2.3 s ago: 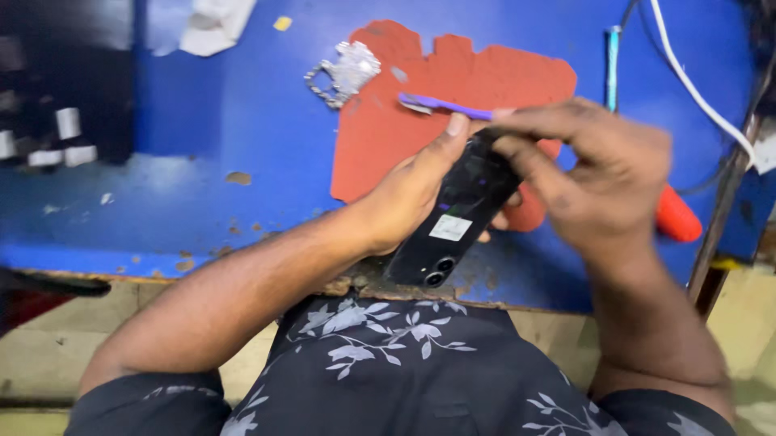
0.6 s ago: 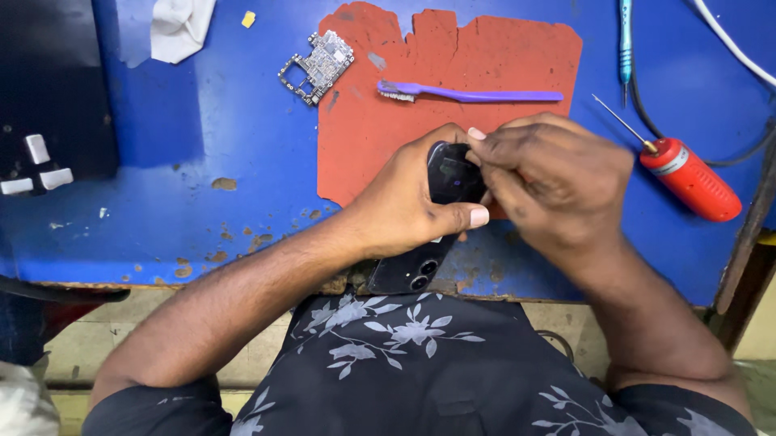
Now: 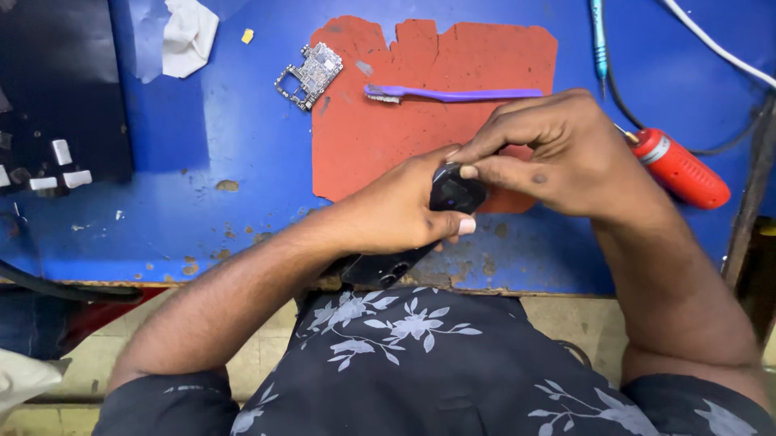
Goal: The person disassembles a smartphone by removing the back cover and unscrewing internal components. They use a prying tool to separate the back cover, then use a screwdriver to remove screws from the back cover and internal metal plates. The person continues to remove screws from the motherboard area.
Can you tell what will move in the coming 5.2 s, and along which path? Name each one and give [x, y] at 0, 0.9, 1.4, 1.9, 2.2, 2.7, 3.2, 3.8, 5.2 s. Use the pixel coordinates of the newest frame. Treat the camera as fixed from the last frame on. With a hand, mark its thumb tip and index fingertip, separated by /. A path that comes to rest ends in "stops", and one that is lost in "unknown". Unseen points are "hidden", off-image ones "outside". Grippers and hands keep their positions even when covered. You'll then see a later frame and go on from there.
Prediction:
smartphone body: [415, 225] [383, 146] [388, 145] [385, 143] [383, 140] [381, 141] [386, 137] stops
phone back cover, black outside and grey inside: [415, 228] [382, 152] [387, 151] [384, 149] stops
small metal prying blade: hidden hidden hidden [500, 129] [476, 145] [467, 149] [464, 152] [476, 147] hidden
left hand: [469, 227]/[483, 176] [442, 157]/[433, 125] [445, 155]/[460, 133] [454, 149]/[457, 133] [450, 149]/[455, 129] [448, 152]/[446, 135] [448, 160]/[463, 129] [447, 157]/[447, 144] [443, 163]/[431, 145]
right hand: [479, 171]/[465, 156] [493, 140]/[497, 130] [485, 139]/[494, 138] [515, 131]/[522, 121] [500, 148]/[504, 138] [497, 155]/[497, 144] [487, 158]/[497, 155] [506, 151]/[509, 144] [469, 202]/[489, 158]

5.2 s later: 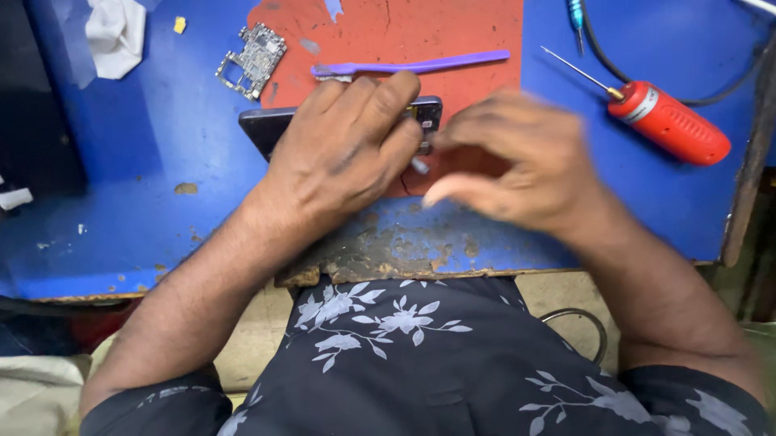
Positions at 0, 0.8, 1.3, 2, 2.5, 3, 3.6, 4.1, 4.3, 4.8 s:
smartphone body: [342, 127] [378, 125] [382, 124] [405, 134] [406, 126] [402, 141] [347, 138] [344, 125] [344, 133] [339, 153]
phone back cover, black outside and grey inside: [339, 138] [390, 141] [393, 141] [396, 159] [403, 150] [389, 167] [380, 147] [373, 148] [383, 154] [368, 182]
left hand: [409, 152]/[393, 135] [367, 154]/[333, 122] [354, 144]/[323, 114] [365, 150]/[352, 122] [356, 156]/[351, 129] [357, 153]/[355, 121] [287, 147]/[333, 93] [251, 78]/[356, 91] [248, 81]/[360, 101] [240, 86]/[361, 103]
right hand: [437, 194]/[454, 146] [415, 164]/[436, 165] [437, 158]/[469, 164] [415, 181]/[436, 174] [424, 159]/[433, 144] [387, 182]/[402, 181] [404, 149]/[424, 135] [387, 151]/[417, 143] [385, 167]/[422, 161] [375, 189]/[382, 185]

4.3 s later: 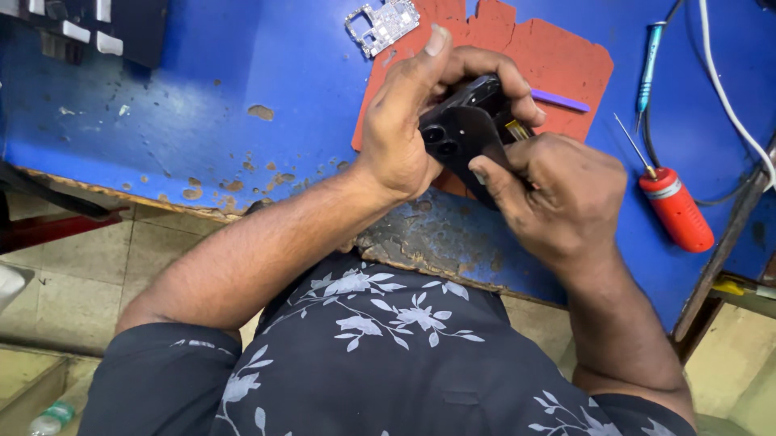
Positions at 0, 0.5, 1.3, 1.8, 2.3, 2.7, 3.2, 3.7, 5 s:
smartphone body: [497, 119] [483, 134] [488, 137] [487, 126] [467, 125] [468, 124] [482, 141] stops
phone back cover, black outside and grey inside: [479, 153] [468, 172] [455, 203] [443, 208] [576, 156] [724, 235] [594, 172] [578, 188] [563, 202]
left hand: [426, 30]/[508, 96] [420, 31]/[506, 98] [407, 35]/[500, 84] [419, 39]/[476, 72] [397, 28]/[465, 53] [407, 42]/[448, 49] [455, 125]/[464, 87] [494, 159]/[495, 142] [394, 10]/[353, 42]
right hand: [474, 165]/[518, 172] [466, 181]/[488, 180] [462, 210]/[461, 194] [432, 214]/[432, 200] [581, 163]/[611, 173] [708, 194]/[718, 197] [585, 181]/[568, 176] [552, 193]/[554, 196] [531, 241]/[521, 236]

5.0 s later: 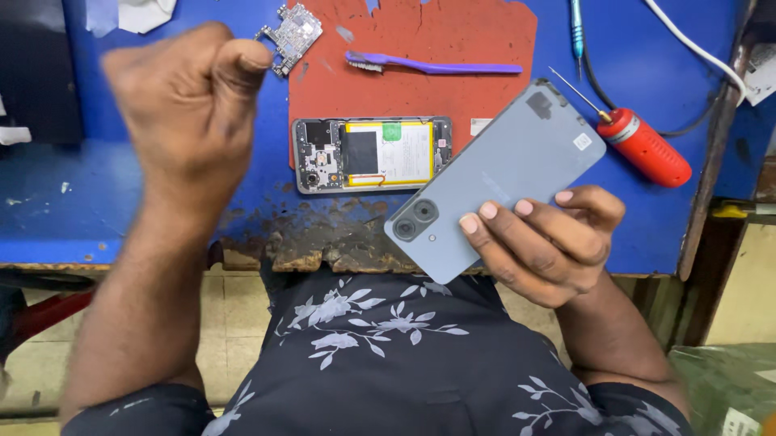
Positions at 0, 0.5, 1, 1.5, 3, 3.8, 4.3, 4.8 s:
phone back cover, black outside and grey inside: [495, 180] [452, 200] [372, 214] [413, 182] [397, 167] [393, 182] [377, 193] [373, 193]
red electric screwdriver-like tool: [643, 147] [643, 147] [627, 145] [519, 189] [473, 195] [469, 186] [454, 203] [446, 208]
left hand: [259, 42]/[234, 82] [438, 143]/[429, 91] [359, 152]/[342, 71] [378, 117]/[365, 74] [368, 163]/[326, 24] [321, 125]/[372, 54] [253, 114]/[345, 65] [230, 93]/[336, 70]
right hand: [473, 227]/[462, 225] [453, 244]/[441, 246] [605, 153]/[650, 114] [488, 194]/[529, 156] [458, 201]/[481, 169] [444, 197]/[474, 155] [434, 212]/[459, 174] [430, 218]/[451, 180]

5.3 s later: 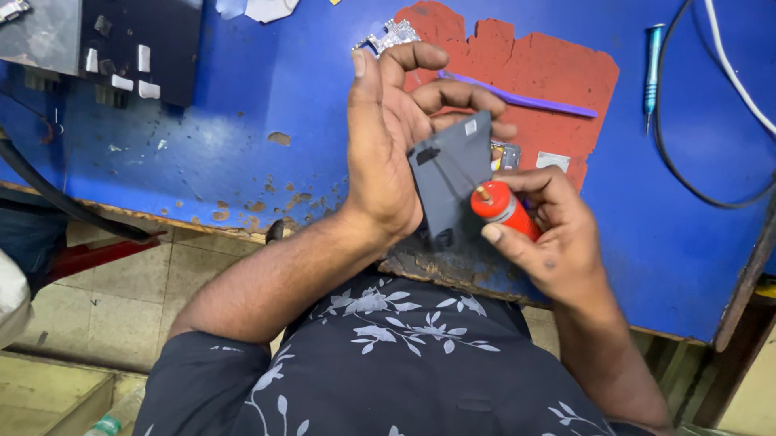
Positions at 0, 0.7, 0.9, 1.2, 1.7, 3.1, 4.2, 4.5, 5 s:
phone back cover, black outside and grey inside: [452, 182] [467, 168] [464, 173] [461, 177] [460, 186] [453, 181] [441, 170] [439, 166] [440, 158]
red electric screwdriver-like tool: [504, 212] [536, 191] [534, 192] [542, 193] [550, 184] [529, 202] [506, 218] [500, 220] [493, 227]
left hand: [353, 55]/[441, 60] [479, 159]/[494, 89] [491, 177]/[502, 97] [489, 175]/[508, 93] [485, 172]/[505, 109] [430, 111]/[502, 118] [421, 100]/[476, 72] [421, 93]/[478, 67] [418, 85]/[474, 65]
right hand: [492, 227]/[508, 185] [510, 198]/[551, 167] [508, 200]/[548, 167] [515, 199]/[556, 171] [525, 188]/[566, 163] [507, 209]/[536, 176] [489, 224]/[511, 194] [485, 227]/[506, 198] [478, 232]/[498, 205]

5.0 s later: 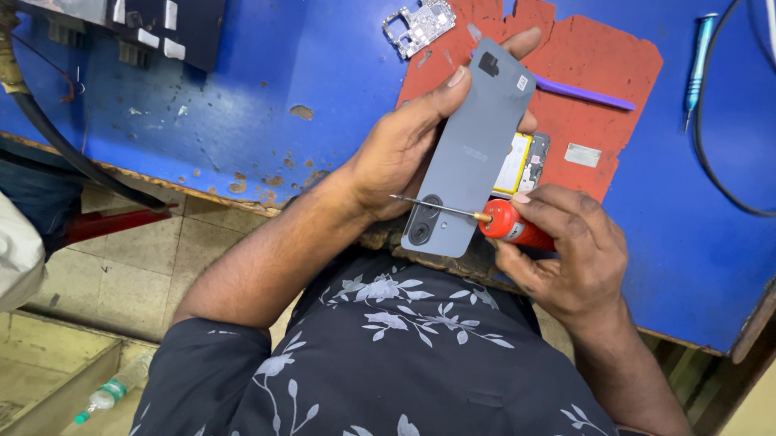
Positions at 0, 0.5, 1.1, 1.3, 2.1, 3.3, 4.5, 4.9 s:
phone back cover, black outside and grey inside: [470, 149] [465, 142] [464, 138] [464, 138] [462, 138] hidden [374, 55] [374, 55]
red electric screwdriver-like tool: [518, 226] [511, 229] [509, 232] [508, 233] [504, 237] [605, 224] [509, 242] [458, 258]
left hand: [457, 68]/[517, 51] [452, 62]/[513, 40] [449, 60]/[510, 35] stops
right hand: [501, 230]/[527, 204] [495, 235]/[520, 207] [496, 237]/[516, 208] [495, 238]/[517, 210] [490, 241]/[511, 213] [577, 231]/[607, 182] [486, 264]/[508, 217] [583, 161]/[596, 149]

